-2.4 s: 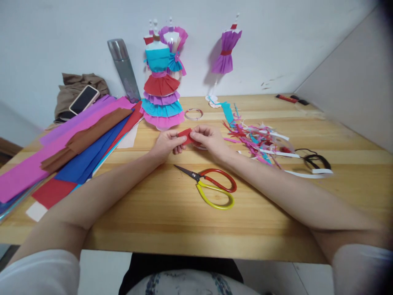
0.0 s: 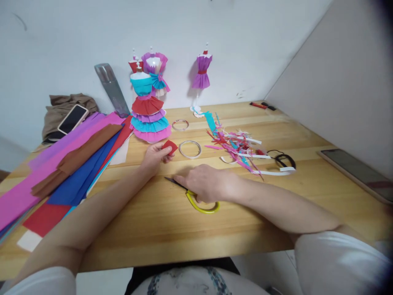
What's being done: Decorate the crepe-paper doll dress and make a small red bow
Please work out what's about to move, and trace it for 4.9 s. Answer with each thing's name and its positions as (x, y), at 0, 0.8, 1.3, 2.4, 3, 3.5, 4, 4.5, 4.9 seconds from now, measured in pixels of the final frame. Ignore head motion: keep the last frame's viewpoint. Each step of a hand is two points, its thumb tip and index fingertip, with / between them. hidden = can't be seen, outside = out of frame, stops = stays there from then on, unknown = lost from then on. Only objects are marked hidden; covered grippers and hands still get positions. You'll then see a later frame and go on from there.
scissors with red and yellow handles: (194, 195) (177, 155) (170, 167) (179, 145) (177, 142) (180, 146) (183, 144) (184, 145) (187, 143)
right hand: (197, 195)/(177, 183) (173, 173)/(166, 154) (162, 175)/(163, 163) (173, 148)/(175, 138) (174, 146)/(174, 139) (175, 146)/(177, 141) (171, 148)/(181, 141) (171, 149)/(182, 142) (173, 146)/(183, 141)

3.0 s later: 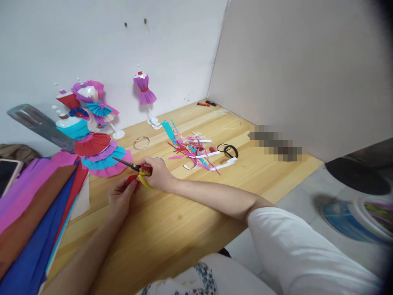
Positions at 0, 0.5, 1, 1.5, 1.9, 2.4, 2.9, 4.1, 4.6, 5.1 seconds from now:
small red crepe paper piece: (131, 179) (135, 179) (135, 180) (139, 182) (140, 182) (140, 182) (140, 182) (138, 183) (132, 179) (140, 183)
left hand: (140, 179)/(137, 182) (140, 179)/(140, 180) (141, 180)/(143, 182) (147, 184)/(146, 187) (142, 180)/(142, 185) (140, 180)/(142, 184) (133, 177)/(141, 182) (141, 180)/(139, 184) (133, 178)/(134, 180) (142, 182)/(141, 185)
right hand: (137, 177)/(136, 169) (139, 177)/(140, 169) (134, 183)/(144, 169) (133, 185)/(145, 169) (134, 181)/(146, 167) (134, 179)/(146, 167) (135, 181)/(145, 167) (133, 181)/(146, 167) (135, 183)/(145, 173) (134, 187)/(146, 172)

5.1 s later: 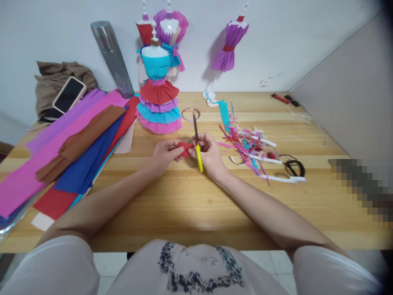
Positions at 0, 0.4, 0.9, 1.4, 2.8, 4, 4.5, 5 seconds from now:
small red crepe paper piece: (185, 149) (186, 150) (192, 153) (182, 142) (188, 148) (178, 165) (176, 171) (178, 172)
scissors with red and yellow handles: (198, 145) (198, 145) (198, 169) (183, 186) (185, 190) stops
left hand: (188, 148)/(184, 151) (189, 149)/(184, 149) (189, 147)/(181, 150) (181, 138)/(174, 142) (188, 139)/(184, 147) (178, 166)/(177, 158) (172, 153)/(173, 170) (183, 171)/(173, 177)
right hand: (182, 150)/(194, 141) (183, 150)/(193, 140) (197, 167)/(191, 163) (187, 190)/(178, 183) (184, 151)/(192, 149) (180, 167)/(183, 160) (179, 172)/(180, 168) (180, 171)/(178, 168)

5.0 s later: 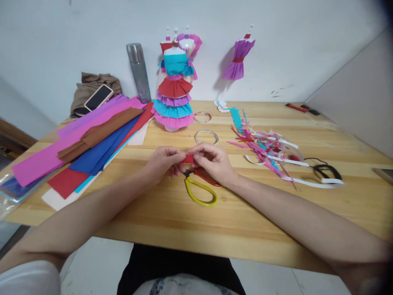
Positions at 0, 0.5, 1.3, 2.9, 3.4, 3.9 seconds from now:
small red crepe paper piece: (189, 158) (185, 154) (186, 158) (183, 154) (171, 140) (176, 145)
scissors with red and yellow handles: (195, 180) (195, 180) (195, 180) (195, 180) (203, 165) (205, 155)
left hand: (193, 155)/(182, 165) (195, 158)/(184, 163) (195, 162)/(185, 159) (189, 155)/(181, 158) (177, 139)/(170, 146) (182, 144)/(176, 150)
right hand: (191, 157)/(189, 156) (183, 157)/(192, 158) (184, 156)/(191, 157) (185, 169)/(191, 166) (208, 170)/(197, 166) (190, 166)/(199, 149)

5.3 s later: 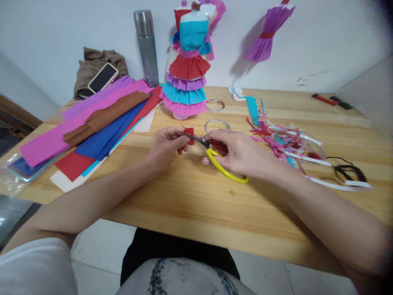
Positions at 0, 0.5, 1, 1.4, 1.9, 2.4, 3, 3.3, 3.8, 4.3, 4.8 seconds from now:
small red crepe paper piece: (189, 136) (189, 136) (188, 135) (189, 136) (192, 136) (194, 139) (195, 141) (193, 140) (193, 136) (197, 142) (200, 147)
scissors with red and yellow handles: (214, 153) (214, 153) (213, 152) (213, 152) (216, 151) (216, 151) (215, 152) (215, 152) (218, 151) (213, 170) (213, 170)
left hand: (195, 137)/(190, 139) (195, 137)/(189, 139) (194, 136)/(188, 139) (195, 137)/(189, 141) (192, 135)/(187, 135) (197, 139)/(190, 140) (199, 142)/(193, 143) (199, 142)/(192, 143) (199, 141)/(189, 144) (201, 146)/(192, 148) (207, 154)/(193, 155)
right hand: (197, 159)/(202, 148) (194, 157)/(201, 148) (193, 156)/(203, 150) (195, 155)/(202, 149) (196, 154)/(203, 145) (197, 153)/(204, 146) (197, 153)/(203, 147) (196, 154)/(203, 148) (208, 154)/(213, 151) (213, 154)/(206, 147) (200, 146)/(206, 149)

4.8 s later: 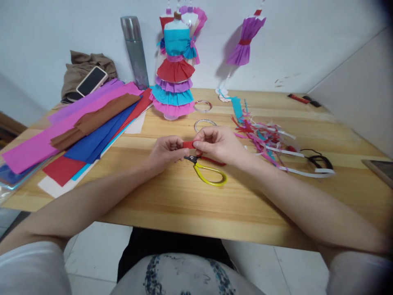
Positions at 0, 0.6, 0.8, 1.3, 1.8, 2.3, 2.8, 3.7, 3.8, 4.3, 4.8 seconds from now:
left hand: (195, 151)/(183, 153) (196, 147)/(186, 149) (194, 145)/(185, 150) (195, 149)/(189, 151) (196, 147)/(187, 154) (191, 145)/(186, 153) (193, 148)/(190, 155) (190, 145)/(188, 154) (190, 140)/(189, 152) (190, 141)/(191, 150) (188, 144)/(191, 153)
right hand: (189, 145)/(195, 147) (188, 148)/(195, 150) (188, 150)/(192, 147) (188, 149)/(196, 150) (192, 144)/(196, 145) (188, 147)/(197, 150) (189, 144)/(197, 149) (190, 145)/(188, 149) (190, 146)/(187, 149) (196, 143)/(187, 148) (186, 145)/(188, 145)

